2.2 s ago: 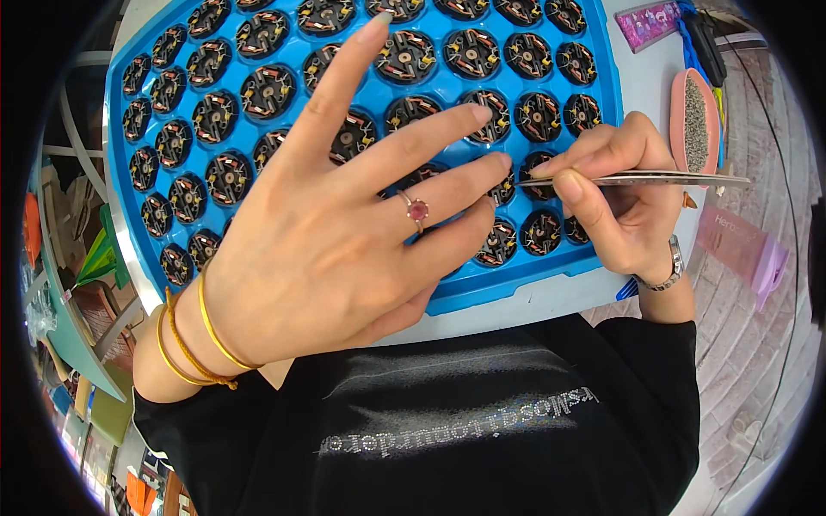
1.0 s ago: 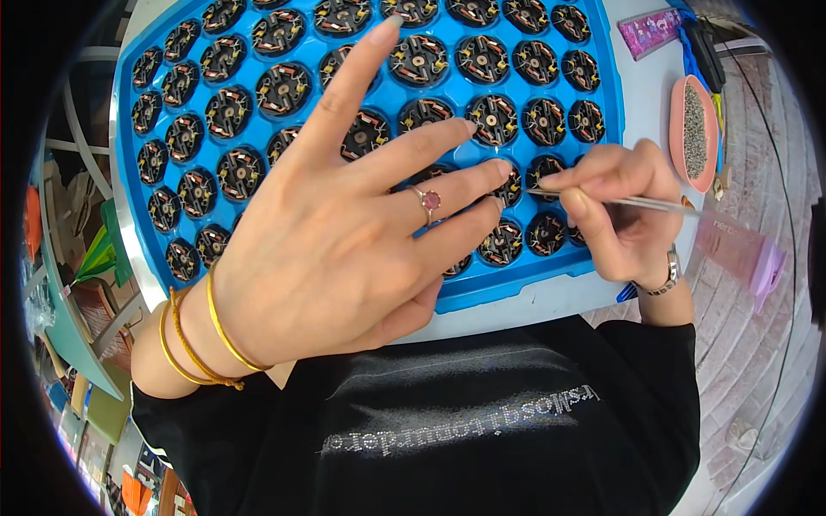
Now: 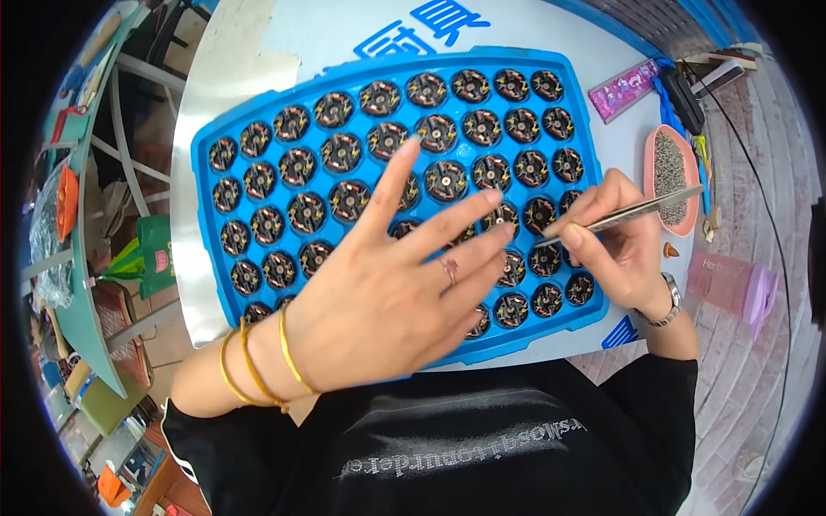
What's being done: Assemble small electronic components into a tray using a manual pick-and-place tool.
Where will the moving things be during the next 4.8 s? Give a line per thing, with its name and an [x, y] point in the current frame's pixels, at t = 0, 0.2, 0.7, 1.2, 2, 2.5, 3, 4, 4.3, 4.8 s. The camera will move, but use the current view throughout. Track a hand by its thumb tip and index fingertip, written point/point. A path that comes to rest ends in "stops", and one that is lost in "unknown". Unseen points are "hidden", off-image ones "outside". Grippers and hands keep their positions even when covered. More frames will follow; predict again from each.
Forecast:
metal tweezers: [619, 215] [604, 210] [605, 213] [594, 204] [600, 223] [598, 212] [597, 213] [606, 162] [589, 154] [598, 175]
left hand: [461, 317]/[498, 263] [462, 293]/[500, 242] [453, 299]/[495, 250] [444, 303]/[497, 254] [439, 300]/[495, 253] [433, 297]/[493, 250] unknown
right hand: [563, 232]/[581, 221] [545, 227]/[559, 221] [543, 224]/[562, 217] [539, 225]/[561, 214] [539, 239]/[560, 236] [537, 230]/[553, 220] [536, 230]/[556, 223] [549, 182]/[561, 174] [531, 173]/[545, 161] [532, 182]/[549, 174]

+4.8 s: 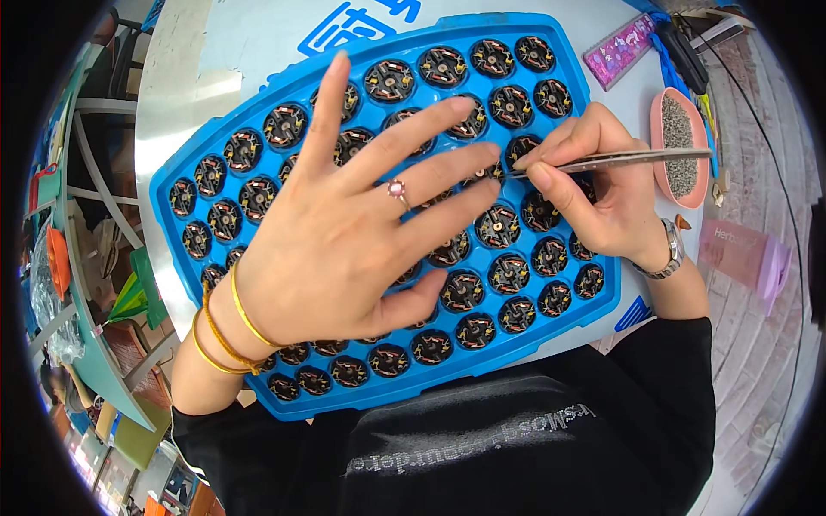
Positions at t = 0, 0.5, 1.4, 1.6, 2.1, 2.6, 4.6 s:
metal tweezers: [609, 160] [608, 146] [607, 248] [612, 155] [605, 147] [599, 75] [593, 135]
right hand: [533, 173]/[552, 161] [535, 161]/[547, 148] [532, 203]/[555, 208] [547, 172]/[561, 163] [538, 166]/[549, 150] [537, 99]/[553, 95] [528, 153]/[550, 139]

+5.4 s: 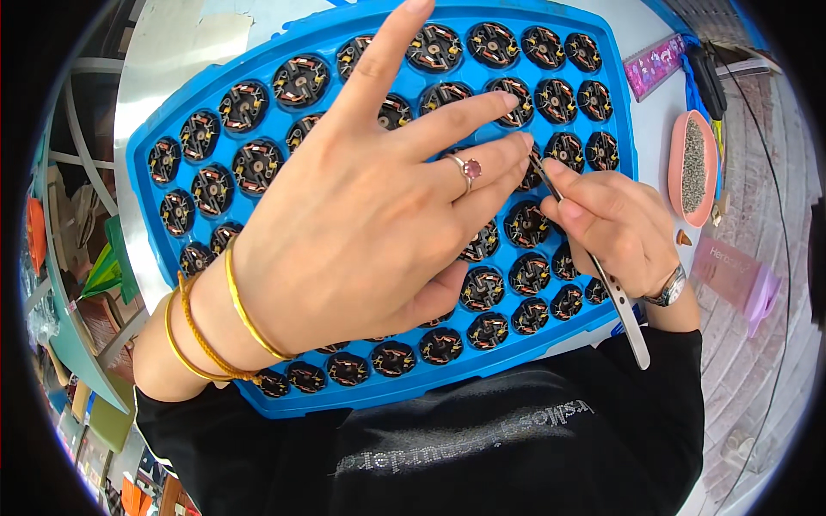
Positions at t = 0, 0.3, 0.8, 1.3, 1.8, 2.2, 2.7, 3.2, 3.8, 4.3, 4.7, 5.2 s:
metal tweezers: [594, 258] [591, 257] [650, 105] [639, 107] [633, 98] [621, 82] [634, 95] [624, 106] [634, 98] [623, 83] [613, 77] [613, 183]
left hand: [449, 251]/[517, 178] [455, 251]/[521, 181] [448, 245]/[508, 179] [445, 207]/[501, 138] [453, 206]/[530, 137] [437, 211]/[525, 127] [438, 211]/[527, 124] [440, 203]/[518, 130] stops
right hand: [556, 204]/[566, 201] [558, 208]/[569, 208] [595, 105]/[605, 99] [571, 106]/[587, 105] [576, 100]/[590, 97] [565, 90]/[568, 90] [573, 107]/[586, 105] [555, 121]/[572, 113] [568, 100]/[584, 98] [565, 87]/[573, 86] [567, 89]/[571, 89] [550, 141]/[571, 142]

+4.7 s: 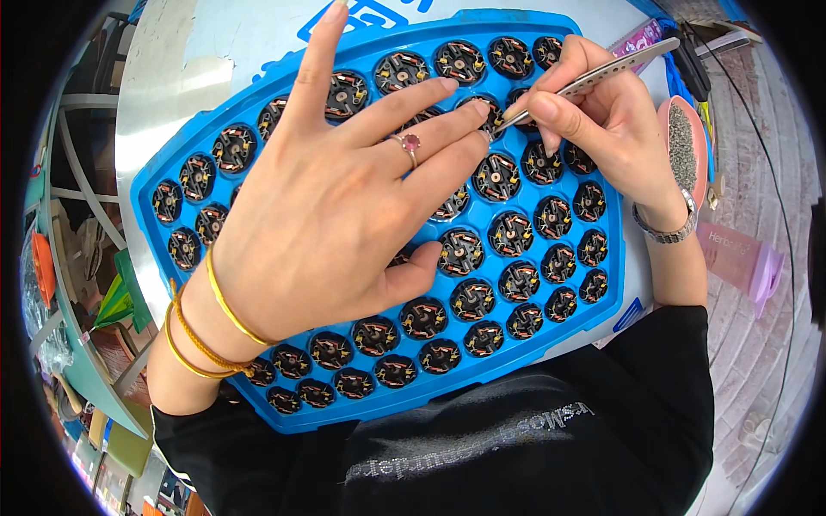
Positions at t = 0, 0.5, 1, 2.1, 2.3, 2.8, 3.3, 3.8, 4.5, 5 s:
metal tweezers: [586, 80] [595, 191] [604, 85] [601, 82] [601, 78] [593, 32] [580, 43] [585, 45] [585, 48] [580, 38]
right hand: [539, 100]/[546, 98] [528, 154]/[548, 155] [542, 102]/[549, 101] [546, 95]/[553, 93] [538, 97]/[547, 93] [527, 49]/[539, 45] [517, 62]/[525, 54] [525, 57]/[535, 49] stops

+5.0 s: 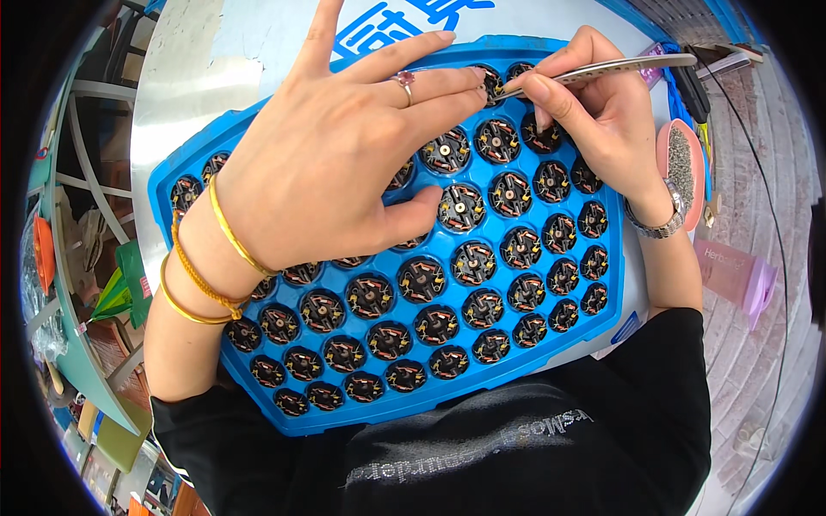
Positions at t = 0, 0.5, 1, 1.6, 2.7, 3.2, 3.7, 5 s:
metal tweezers: [591, 71] [606, 75] [597, 66] [594, 59] [589, 119] [600, 65] [596, 49] [556, 46]
left hand: [445, 157]/[515, 99] [431, 173]/[499, 106] [434, 167]/[498, 101] [473, 192]/[482, 100] [438, 171]/[496, 104] [421, 171]/[484, 100] [385, 158]/[455, 92] unknown
right hand: [535, 86]/[545, 81] [542, 88]/[550, 83] [537, 78]/[543, 75] [537, 70]/[541, 66] [528, 123]/[540, 115] [541, 80]/[547, 75] [536, 67]/[540, 62] [502, 61]/[511, 60]

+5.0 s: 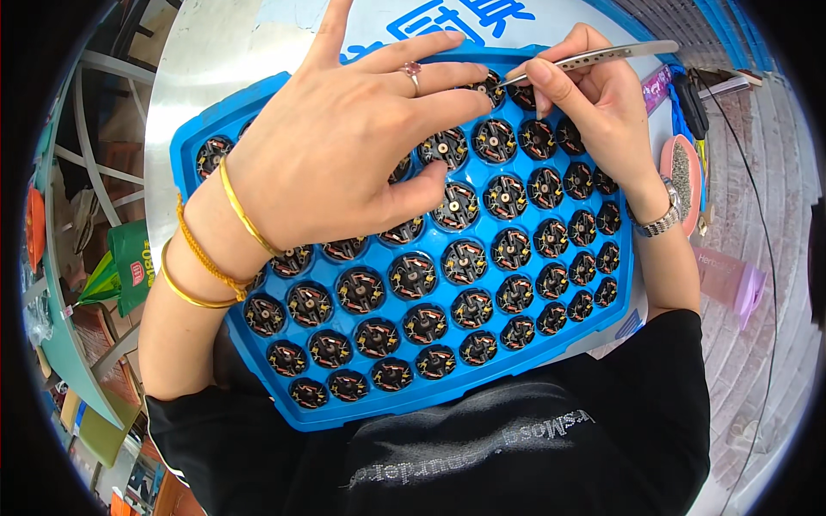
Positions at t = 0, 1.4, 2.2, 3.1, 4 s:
metal tweezers: [586, 59] [596, 96] [606, 75] [613, 73] hidden
right hand: [539, 66]/[543, 67] [540, 101]/[550, 98] [557, 86]/[562, 80] [563, 79]/[569, 75] unknown

